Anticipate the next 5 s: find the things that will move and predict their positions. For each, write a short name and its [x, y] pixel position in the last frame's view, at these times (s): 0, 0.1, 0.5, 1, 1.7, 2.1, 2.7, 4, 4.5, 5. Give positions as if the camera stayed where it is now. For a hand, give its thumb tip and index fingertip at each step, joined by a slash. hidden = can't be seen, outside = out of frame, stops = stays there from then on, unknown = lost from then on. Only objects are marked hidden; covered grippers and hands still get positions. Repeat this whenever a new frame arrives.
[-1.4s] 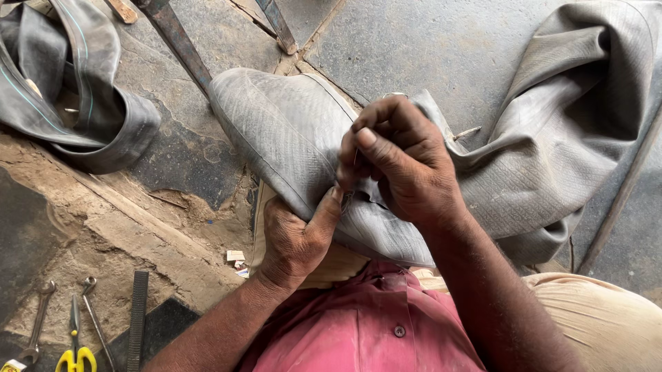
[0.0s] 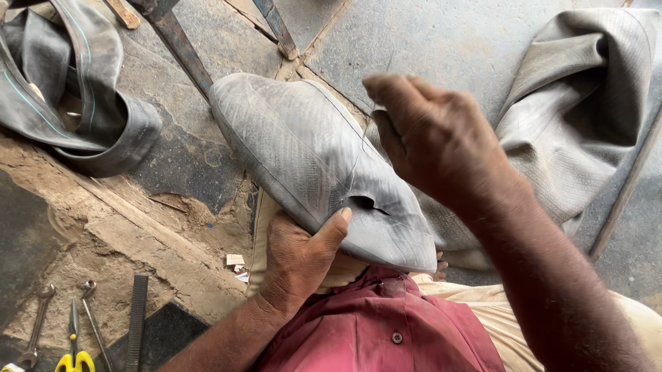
sewing needle with thread: [370, 112] [370, 115] [394, 163] [387, 190] [369, 180] [375, 183] [374, 175] [372, 183] [370, 183] [373, 175]
left hand: [349, 214]/[340, 212] [348, 216]/[342, 212] [349, 213]/[347, 213] [342, 212]/[344, 221] [343, 215]/[338, 210] [344, 215]/[334, 191] [345, 214]/[335, 195] [349, 210]/[337, 195] [348, 210]/[340, 196] [347, 211]/[336, 191]
right hand: [377, 106]/[372, 92] [377, 121]/[382, 110] [386, 185]/[383, 164] [398, 197]/[406, 182] [384, 165]/[385, 154] [393, 173]/[397, 160] [393, 165]/[397, 153] [400, 182]/[410, 171] [398, 183]/[408, 172] [390, 163]/[392, 153]

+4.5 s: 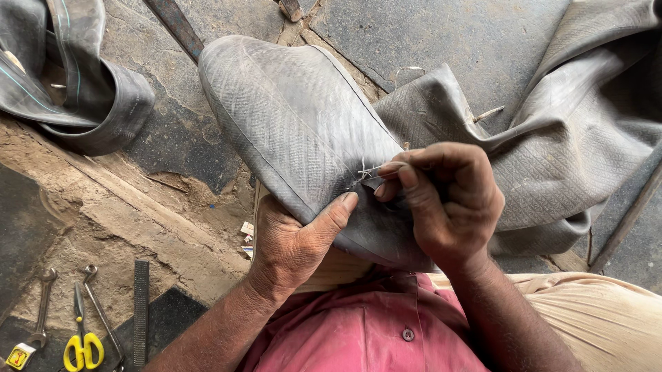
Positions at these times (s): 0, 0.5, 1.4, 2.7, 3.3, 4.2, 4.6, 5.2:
sewing needle with thread: [376, 170] [379, 160] [374, 155] [370, 159] [365, 169] [358, 168] [351, 172] [420, 182]
right hand: [408, 172]/[421, 158] [400, 147]/[403, 135] [386, 138]/[383, 129] [380, 137]/[376, 133] [372, 148]/[367, 147] [358, 211]/[362, 218] [360, 222]/[351, 221] [433, 194]/[429, 184]

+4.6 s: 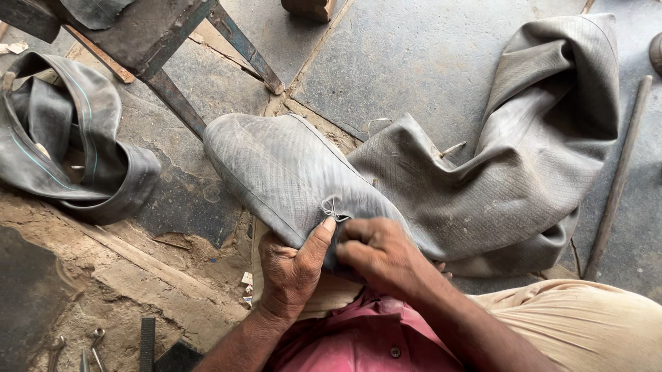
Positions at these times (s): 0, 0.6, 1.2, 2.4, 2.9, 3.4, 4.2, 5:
torn gray rubber inner tube: [298, 186] [303, 187] [303, 184] [299, 191] [304, 191] [319, 191] [309, 179] [309, 176]
sewing needle with thread: [333, 207] [386, 207] [378, 213] hidden [365, 232] [381, 224] [352, 218] [367, 224]
left hand: [329, 226]/[325, 219] [330, 225]/[326, 220] [332, 226]/[329, 230] [323, 230]/[308, 259] [315, 232]/[278, 259] [322, 198]/[296, 239] [305, 242]/[294, 282] [337, 220]/[332, 210]
right hand: [344, 249]/[338, 250] [398, 215]/[394, 208] [401, 202]/[392, 197] [394, 235]/[387, 230] [380, 235]/[375, 232] [393, 227]/[386, 225] [363, 229]/[357, 225] [381, 235]/[375, 224]

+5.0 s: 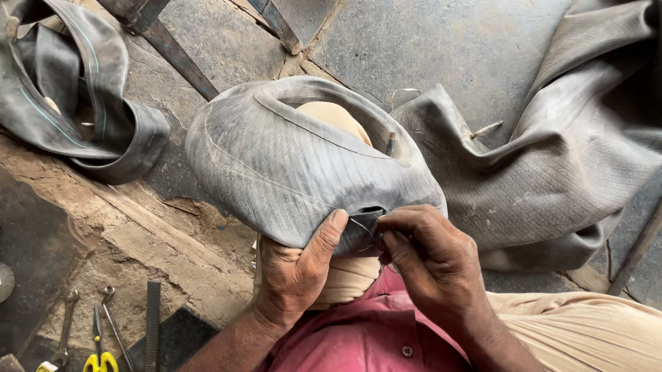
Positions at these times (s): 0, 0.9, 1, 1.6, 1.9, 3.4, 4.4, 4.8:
sewing needle with thread: [374, 225] [358, 221] [358, 222] [356, 221] [355, 220] [355, 218] [336, 200] hidden
right hand: [389, 239]/[384, 226] [371, 235]/[366, 223] [370, 234]/[364, 222] [365, 230]/[363, 220] [369, 232]/[363, 220] [365, 223]/[364, 213] [351, 219]/[353, 211] [337, 202]/[337, 194]

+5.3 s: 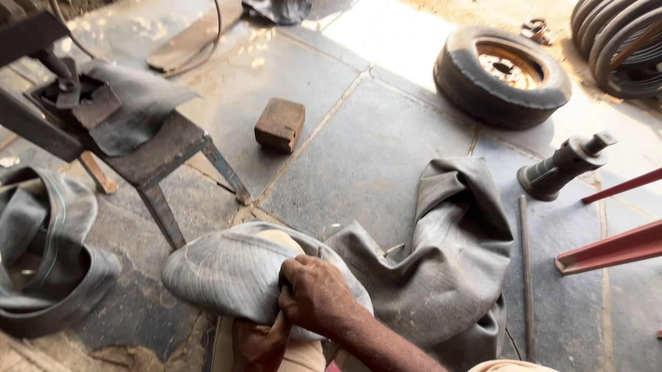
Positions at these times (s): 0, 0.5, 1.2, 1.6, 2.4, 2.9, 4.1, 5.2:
torn gray rubber inner tube: [261, 277] [262, 282] [262, 266] [261, 265] [275, 264] [273, 266] stops
sewing needle with thread: hidden hidden hidden [297, 263] [312, 182] [296, 218] [303, 224] [314, 233]
left hand: [293, 295]/[287, 290] [298, 284]/[293, 278] [299, 299]/[296, 286] [296, 292]/[296, 285] [303, 291]/[297, 281] [299, 292]/[296, 285] [311, 255]/[298, 233] [314, 243]/[311, 239]
right hand: [288, 290]/[293, 286] [282, 284]/[290, 282] [290, 270]/[291, 266] [298, 248]/[293, 244] [325, 188]/[314, 183] [299, 210]/[289, 200] [317, 220]/[304, 203] [368, 183]/[379, 163]

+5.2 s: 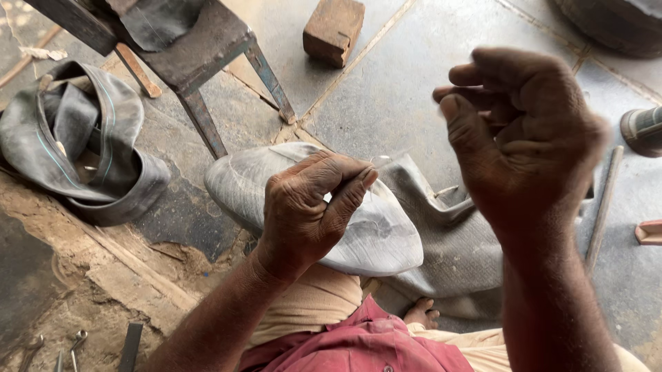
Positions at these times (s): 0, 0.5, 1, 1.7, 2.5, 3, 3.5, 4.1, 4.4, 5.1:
sewing needle with thread: [370, 167] [384, 163] [393, 162] [451, 170] [508, 151] [502, 143] [499, 144] [427, 186] [384, 202] [380, 189]
left hand: [369, 179]/[366, 175] [373, 167]/[378, 172] [392, 177]/[393, 182] [394, 160]/[386, 171] [418, 177]/[410, 175] [402, 167]/[401, 158] [402, 175]/[399, 171] [364, 165]/[361, 172] [380, 172]/[372, 178] [333, 284]/[304, 299]
right hand: [458, 106]/[480, 79] [390, 194]/[370, 174] [407, 198]/[395, 181] [474, 176]/[472, 174] [538, 143]/[537, 141] [535, 144]/[531, 138] [530, 138]/[523, 144] [438, 181]/[442, 172] [396, 220]/[377, 186] [390, 178]/[384, 169]

